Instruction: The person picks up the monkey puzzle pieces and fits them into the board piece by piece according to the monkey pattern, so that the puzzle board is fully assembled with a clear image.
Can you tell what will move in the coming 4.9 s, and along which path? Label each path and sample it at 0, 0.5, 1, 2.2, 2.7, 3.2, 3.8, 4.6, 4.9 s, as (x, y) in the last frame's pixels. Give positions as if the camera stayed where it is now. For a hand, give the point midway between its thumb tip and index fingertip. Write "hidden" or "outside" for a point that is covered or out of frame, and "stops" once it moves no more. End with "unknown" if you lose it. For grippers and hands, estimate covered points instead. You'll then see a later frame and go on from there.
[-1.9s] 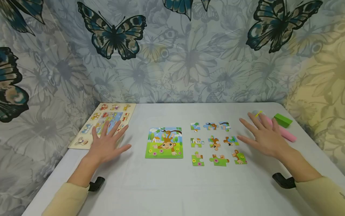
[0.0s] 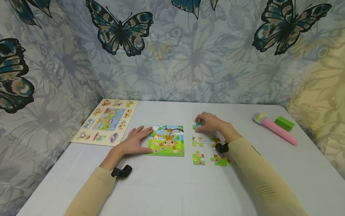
puzzle corner piece with white cloud: (197, 126) (197, 125) (194, 126) (157, 130) stops
right hand: (201, 127) (202, 124) (199, 122) (163, 127) (164, 133) (164, 134) (163, 136) (165, 132) (179, 128)

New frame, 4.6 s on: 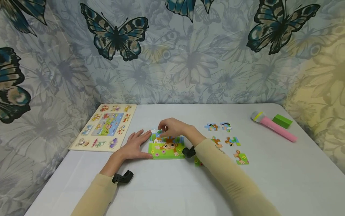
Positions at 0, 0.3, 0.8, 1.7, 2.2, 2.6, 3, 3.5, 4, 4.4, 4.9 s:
puzzle piece with branch and monkey tail: (212, 127) (212, 127) (212, 127) (211, 126) (211, 126) (208, 127) (197, 125) (180, 129) (168, 131) (167, 133) (166, 134)
right hand: (164, 134) (178, 130) (204, 125) (218, 127) (218, 126) (217, 124) (205, 124) (185, 127) (175, 129) (173, 131) (172, 135)

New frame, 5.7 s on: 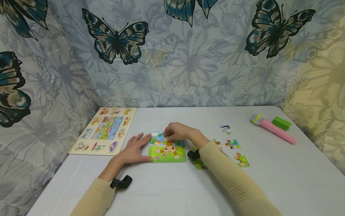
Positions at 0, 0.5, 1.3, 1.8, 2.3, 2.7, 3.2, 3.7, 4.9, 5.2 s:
puzzle corner piece with branch and leaves: (226, 129) (226, 129) (226, 129) (226, 129) (226, 128) (227, 128) (219, 128) (191, 129) (180, 135) (179, 135)
right hand: (171, 140) (176, 134) (210, 125) (228, 126) (230, 129) (231, 127) (224, 124) (197, 127) (182, 136) (182, 139)

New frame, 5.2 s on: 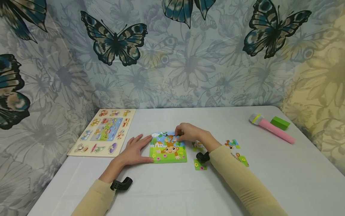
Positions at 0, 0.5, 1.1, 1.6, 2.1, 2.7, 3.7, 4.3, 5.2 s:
puzzle piece with white house: (198, 146) (198, 146) (198, 146) (198, 146) (197, 147) (198, 146) (198, 146) (183, 141) (160, 142)
right hand: (181, 139) (179, 139) (188, 138) (202, 145) (202, 147) (201, 146) (200, 143) (186, 138) (164, 137)

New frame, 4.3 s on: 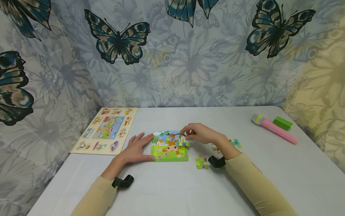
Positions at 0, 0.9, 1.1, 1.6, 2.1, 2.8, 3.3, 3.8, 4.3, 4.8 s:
puzzle piece with white house: (184, 140) (162, 140) (160, 142) stops
right hand: (188, 137) (165, 136) (164, 139) (164, 140) (166, 146) (166, 148) (166, 147) (164, 145) (161, 147) (167, 138)

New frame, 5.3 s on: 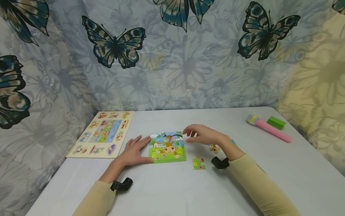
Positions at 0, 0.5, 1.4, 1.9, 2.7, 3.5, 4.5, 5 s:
puzzle piece with monkey face: (215, 148) (215, 148) (214, 145) (213, 144) (196, 144) (169, 144) (166, 146) (166, 145)
right hand: (189, 138) (208, 140) (217, 145) (216, 143) (199, 138) (171, 139) (166, 151) (167, 150)

